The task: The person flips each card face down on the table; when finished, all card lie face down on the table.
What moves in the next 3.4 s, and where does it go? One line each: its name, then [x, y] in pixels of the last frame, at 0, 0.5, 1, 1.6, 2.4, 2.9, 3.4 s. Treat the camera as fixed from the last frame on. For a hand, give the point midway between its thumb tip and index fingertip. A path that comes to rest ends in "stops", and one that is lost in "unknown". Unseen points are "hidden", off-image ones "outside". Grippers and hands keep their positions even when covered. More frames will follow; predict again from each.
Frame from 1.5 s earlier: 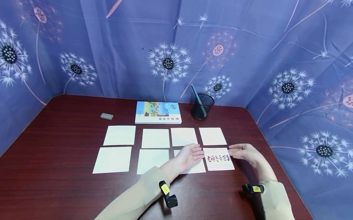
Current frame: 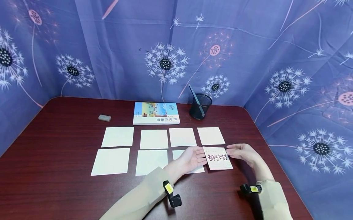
left hand: [206, 151] [206, 146] [210, 144] [216, 142] [213, 142] [207, 148] [206, 150]
right hand: [229, 150] [218, 146] [217, 144] [223, 140] [229, 144] [229, 150] [230, 152]

